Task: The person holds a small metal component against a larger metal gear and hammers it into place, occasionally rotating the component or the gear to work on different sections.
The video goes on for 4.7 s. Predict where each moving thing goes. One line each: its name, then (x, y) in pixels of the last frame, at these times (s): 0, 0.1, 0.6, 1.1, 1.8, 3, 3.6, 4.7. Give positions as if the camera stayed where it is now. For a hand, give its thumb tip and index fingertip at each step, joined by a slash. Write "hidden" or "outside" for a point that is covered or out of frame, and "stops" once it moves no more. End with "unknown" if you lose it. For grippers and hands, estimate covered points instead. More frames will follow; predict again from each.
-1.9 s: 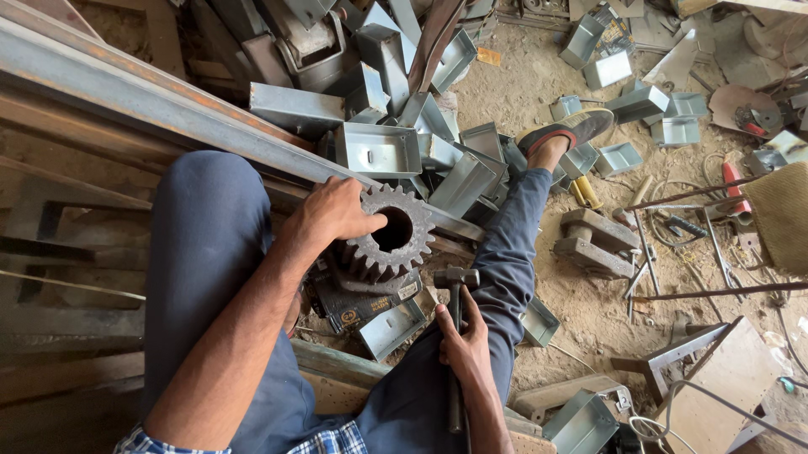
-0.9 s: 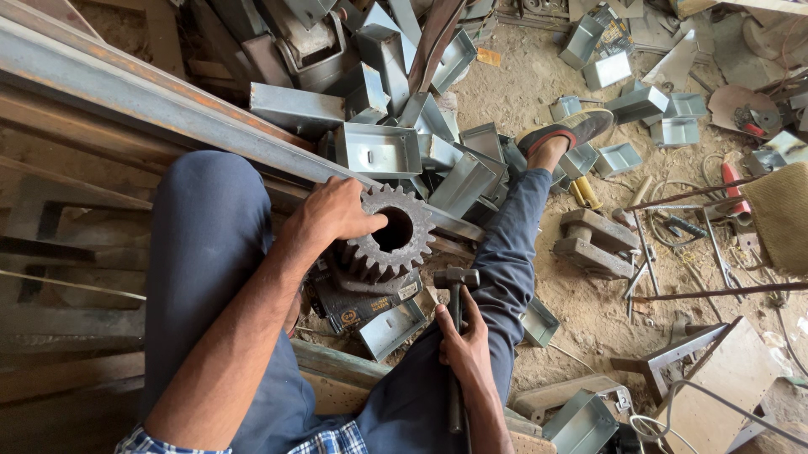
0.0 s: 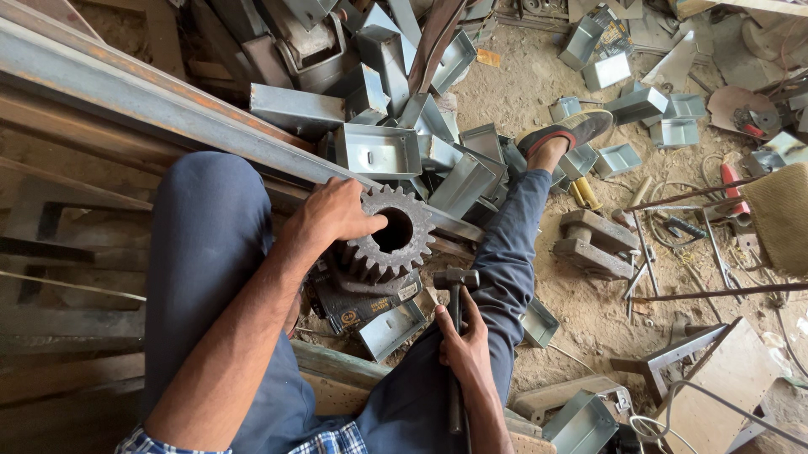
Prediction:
metal-handled hammer: (454, 322) (455, 321) (455, 323) (455, 323) (456, 321) (452, 298) (370, 258) hidden
left hand: (377, 222)/(353, 198) (377, 222)/(354, 200) (378, 222)/(354, 199) (378, 223)/(354, 199) (379, 222)/(358, 192) (386, 161)/(356, 202) (388, 183)/(370, 138) (298, 260)/(317, 240)
right hand: (438, 308)/(464, 285) (438, 308)/(464, 285) (438, 308)/(464, 286) (438, 308)/(464, 286) (441, 307)/(465, 283) (453, 309)/(466, 262) (384, 255)/(376, 218) (576, 233)/(585, 228)

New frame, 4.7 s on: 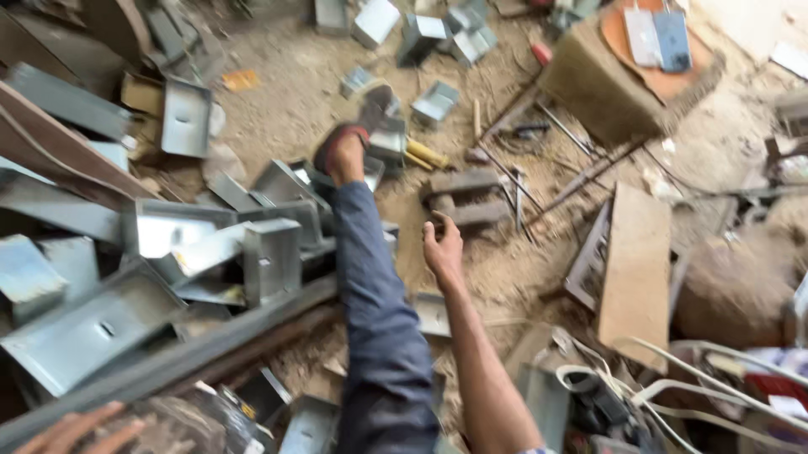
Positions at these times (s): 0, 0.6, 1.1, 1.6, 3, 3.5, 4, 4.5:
metal-handled hammer: hidden hidden outside outside (251, 452) stops
galvanized sheet-metal box: hidden hidden hidden (429, 223) (302, 333) stops
left hand: (139, 452)/(152, 414) (255, 443)/(242, 405) (248, 404)/(233, 373) (235, 402)/(220, 371) (246, 399)/(199, 335) (250, 391)/(197, 332) stops
right hand: (428, 224)/(435, 213) (414, 213)/(414, 196) (412, 211)/(415, 200) (432, 240)/(435, 233) (322, 328)/(343, 344) (323, 324)/(336, 342) (319, 323)/(328, 331) (324, 321)/(330, 338)

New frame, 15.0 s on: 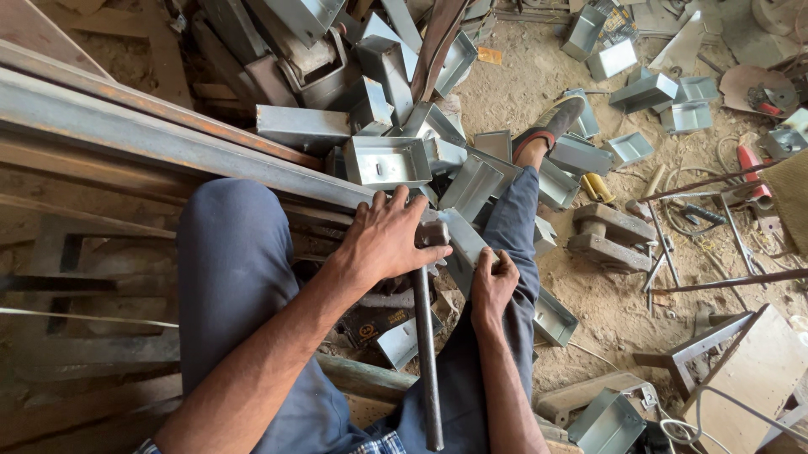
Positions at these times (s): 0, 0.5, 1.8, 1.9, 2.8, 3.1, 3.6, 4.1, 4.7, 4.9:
metal-handled hammer: (424, 299) (422, 299) (413, 307) (413, 307) (413, 307) (413, 307) (413, 307) (413, 307) (422, 305) (439, 315)
galvanized sheet-metal box: (463, 247) (463, 246) (380, 162) (361, 156) (362, 155) (345, 161) (360, 161) (362, 182) (365, 221) (368, 224)
left hand: (445, 258)/(417, 200) (445, 258)/(418, 198) (356, 117)/(393, 124) (327, 110)/(378, 113) (319, 107)/(363, 111) (300, 119)/(343, 123) (334, 115)/(366, 124) (382, 157)/(380, 139) (415, 221)/(398, 176) (415, 229)/(402, 174)
right hand: (488, 247)/(480, 260) (487, 247)/(480, 263) (525, 226)/(501, 189) (521, 204)/(489, 186) (470, 234)/(436, 229) (506, 249)/(465, 213) (463, 244)/(420, 246) (476, 235)/(468, 215) (408, 300)/(462, 244) (449, 308)/(461, 265)

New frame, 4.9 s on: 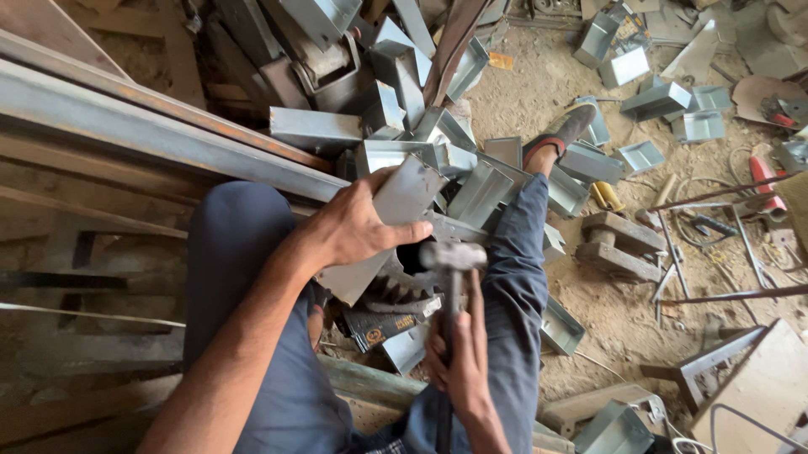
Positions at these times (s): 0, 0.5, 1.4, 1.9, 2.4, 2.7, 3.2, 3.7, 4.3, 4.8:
metal-handled hammer: (451, 322) (495, 319) (471, 324) (458, 327) stops
galvanized sheet-metal box: (383, 230) (396, 222) (399, 224) (400, 227) stops
left hand: (429, 236)/(417, 181) (439, 233)/(414, 184) (430, 243)/(421, 185) (431, 248)/(425, 190) (429, 250)/(427, 193) stops
right hand: (460, 315)/(471, 273) (520, 289)/(500, 307) (481, 287)/(476, 309) (460, 295)/(458, 308) stops

